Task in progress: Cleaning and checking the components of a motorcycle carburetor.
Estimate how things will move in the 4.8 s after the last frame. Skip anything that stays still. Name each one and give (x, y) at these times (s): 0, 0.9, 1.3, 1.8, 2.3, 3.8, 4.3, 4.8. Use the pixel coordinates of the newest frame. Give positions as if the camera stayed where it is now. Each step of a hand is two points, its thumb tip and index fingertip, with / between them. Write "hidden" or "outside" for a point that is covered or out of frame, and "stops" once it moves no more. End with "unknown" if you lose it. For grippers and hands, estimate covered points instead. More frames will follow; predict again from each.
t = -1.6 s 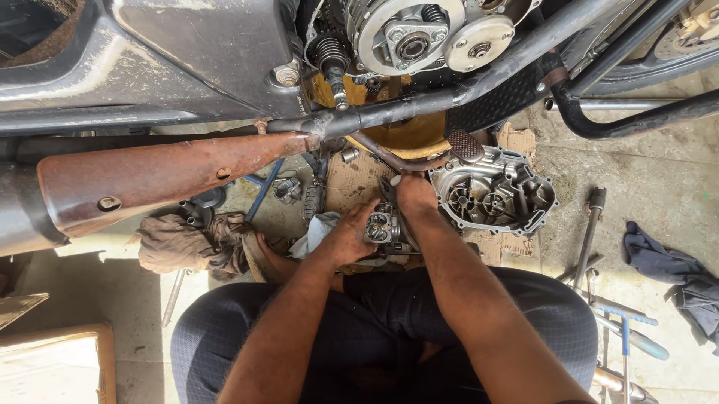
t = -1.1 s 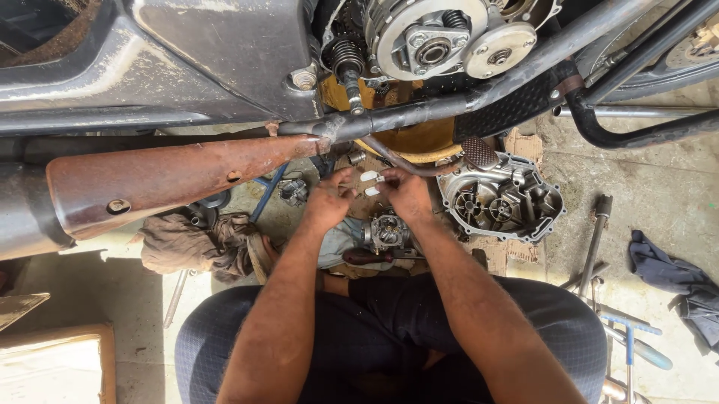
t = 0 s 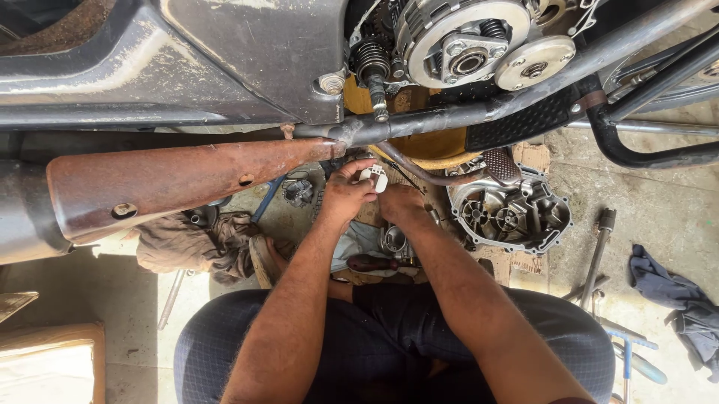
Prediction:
metal carburetor body: (397, 241) (397, 241) (397, 241) (397, 241) (397, 241) (423, 226) (447, 232) (450, 234)
white plastic carburetor float: (374, 177) (399, 210) (402, 216) (404, 214) (403, 208) (445, 227) (457, 225) (454, 225)
left hand: (373, 182)/(374, 163) (400, 204)/(413, 197) (403, 210)/(416, 202) (405, 208)/(416, 199) (401, 202)/(413, 199) (416, 250)/(412, 203) (441, 269)/(430, 210) (445, 272)/(431, 205)
right hand: (387, 204)/(388, 199) (432, 215)/(429, 205) (424, 219)/(426, 209) (420, 218)/(429, 207) (426, 209)/(431, 201) (443, 251)/(440, 203) (454, 256)/(456, 209) (450, 252)/(451, 206)

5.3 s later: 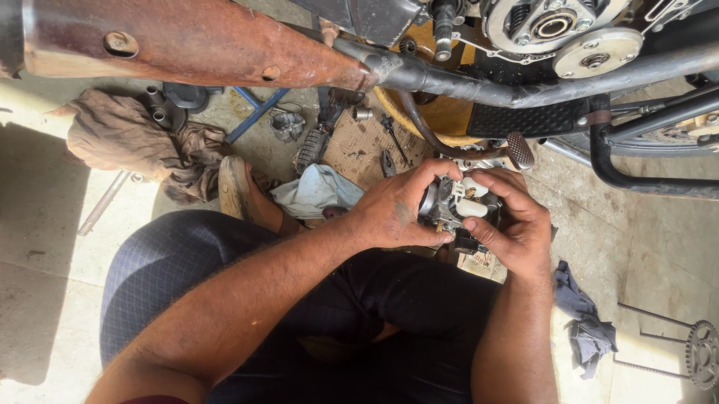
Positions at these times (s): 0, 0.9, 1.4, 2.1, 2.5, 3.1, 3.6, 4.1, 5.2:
metal carburetor body: (458, 206) (464, 194) (449, 130) (446, 110) (444, 110) (447, 120) (454, 136) (457, 142) (447, 157)
white plastic carburetor float: (472, 199) (467, 186) (437, 120) (436, 107) (438, 109) (441, 116) (446, 130) (447, 135) (447, 153)
left hand: (447, 242)/(454, 172) (450, 226)/(453, 173) (424, 164)/(422, 109) (427, 155)/(418, 96) (428, 158)/(421, 95) (430, 164)/(424, 104) (433, 176)/(429, 118) (432, 179)/(429, 121) (411, 190)/(437, 142)
right hand: (461, 224)/(476, 179) (479, 205)/(490, 157) (419, 191)/(419, 188) (382, 189)/(407, 185) (409, 194)/(431, 190) (391, 241)/(383, 220) (392, 163)/(399, 144) (377, 172)/(385, 143) (437, 185)/(440, 175)

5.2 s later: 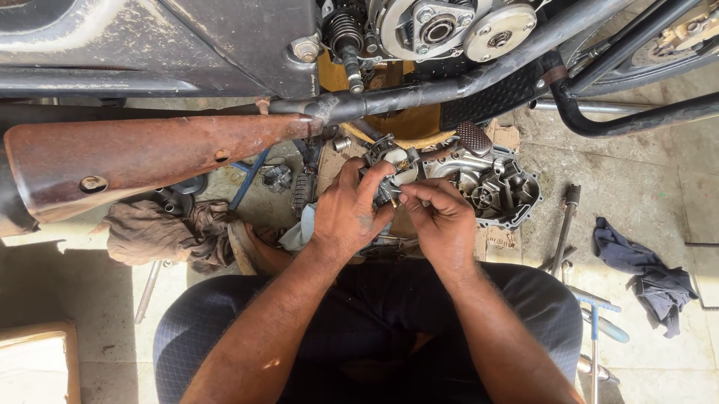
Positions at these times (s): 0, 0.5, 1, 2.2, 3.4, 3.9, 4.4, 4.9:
metal carburetor body: (391, 177) (392, 177) (392, 176) (402, 180) (418, 193) (416, 192) (414, 192) (412, 197)
white plastic carburetor float: (402, 166) (403, 165) (404, 166) (408, 176) (431, 202) (426, 198) (423, 195) (418, 200)
left hand: (385, 208)/(386, 162) (388, 209)/(389, 162) (392, 211)/(391, 164) (395, 208)/(389, 167) (402, 215)/(406, 190) (406, 222)/(406, 190) (406, 222)/(403, 184) (404, 224)/(397, 179)
right hand: (402, 198)/(401, 189) (406, 195)/(412, 186) (407, 196)/(414, 190) (399, 206)/(427, 174) (418, 228)/(431, 182) (414, 224)/(424, 180) (410, 223)/(421, 175) (455, 179)/(444, 151)

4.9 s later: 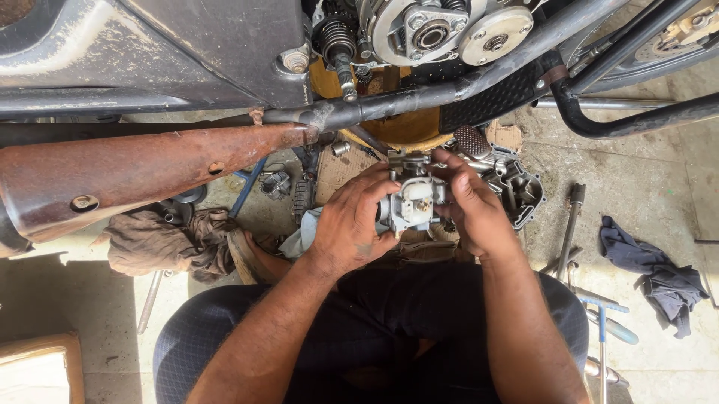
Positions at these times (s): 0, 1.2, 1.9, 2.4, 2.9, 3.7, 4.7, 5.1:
metal carburetor body: (410, 200) (507, 332) (391, 356) (408, 353) (474, 332) (384, 209) (352, 196) (339, 206)
right hand: (453, 181)/(442, 152) (500, 191)/(461, 183) (448, 215)/(429, 204) (474, 216)/(444, 194) (506, 238)/(469, 197) (428, 209)/(449, 169) (445, 215)/(446, 233) (412, 217)/(404, 208)

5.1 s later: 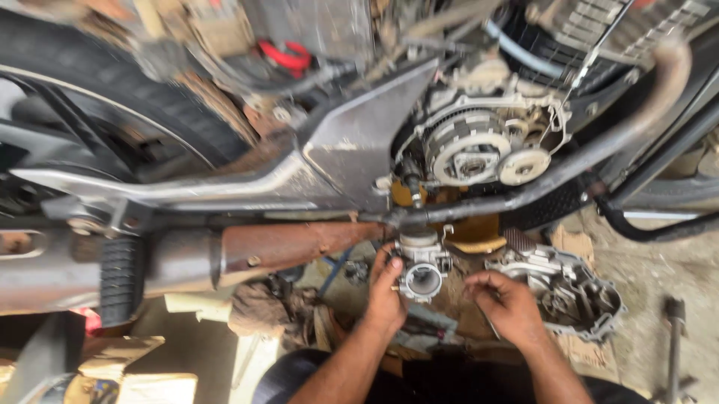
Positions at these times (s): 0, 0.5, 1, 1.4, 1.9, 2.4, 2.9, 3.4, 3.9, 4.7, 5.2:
metal carburetor body: (419, 267) (415, 283) (421, 266) (425, 264) (427, 263) (436, 266) (441, 294) (441, 299) (436, 304) (436, 304) hidden
white plastic carburetor float: hidden (415, 307) (424, 292) (424, 291) (427, 290) (443, 283) (442, 290) (442, 295) (438, 300) (438, 300) hidden
metal carburetor float bowl: (357, 270) (357, 270) (357, 270) (357, 270) (357, 270) (357, 270) (357, 270) (357, 270) (357, 270) (355, 271) (432, 304)
left hand: (396, 261)/(400, 245) (394, 273)/(399, 268) (400, 264)/(407, 257) (403, 260)/(407, 255) (398, 260)/(421, 256) (404, 256)/(415, 242) (427, 267)/(434, 276) (424, 281)/(424, 284) (398, 276)/(389, 276) (344, 268)/(345, 277) (411, 293)/(407, 295)
right hand: (475, 288)/(469, 280) (450, 300)/(451, 295) (447, 298)/(454, 290) (443, 296)/(450, 285) (456, 299)/(466, 256) (464, 269)/(455, 251) (463, 272)/(455, 281) (459, 281)/(456, 288) (453, 283)/(451, 291) (465, 281)/(470, 284) (459, 292)/(457, 288)

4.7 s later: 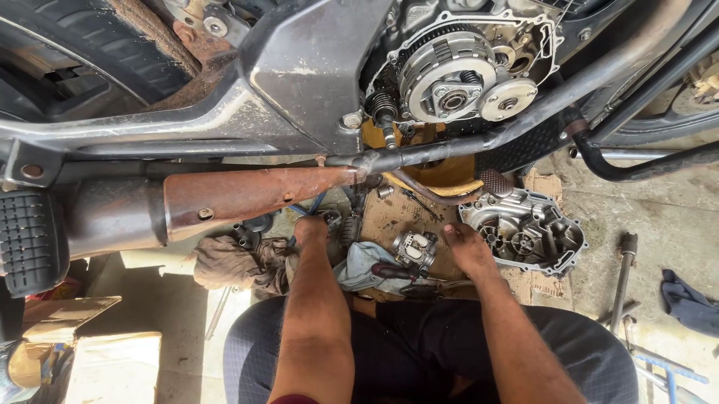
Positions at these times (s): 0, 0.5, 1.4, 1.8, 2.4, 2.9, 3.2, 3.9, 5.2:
metal carburetor float bowl: (330, 220) (411, 255) (434, 246) stops
left hand: (318, 218)/(321, 227) (388, 244)/(384, 246) (420, 243)/(419, 240) (414, 240)/(419, 238) (409, 237)/(416, 239) (408, 235)/(417, 237) (408, 235)/(418, 238) (411, 236)/(421, 237) (417, 240)/(422, 234)
right hand: (446, 225)/(452, 227) (439, 241)/(437, 236) (461, 245)/(460, 245) (474, 243)/(468, 241) (453, 251)/(450, 250) (453, 254)/(450, 254) (452, 252)/(449, 252) (454, 246)/(452, 248) (453, 247)/(452, 246)

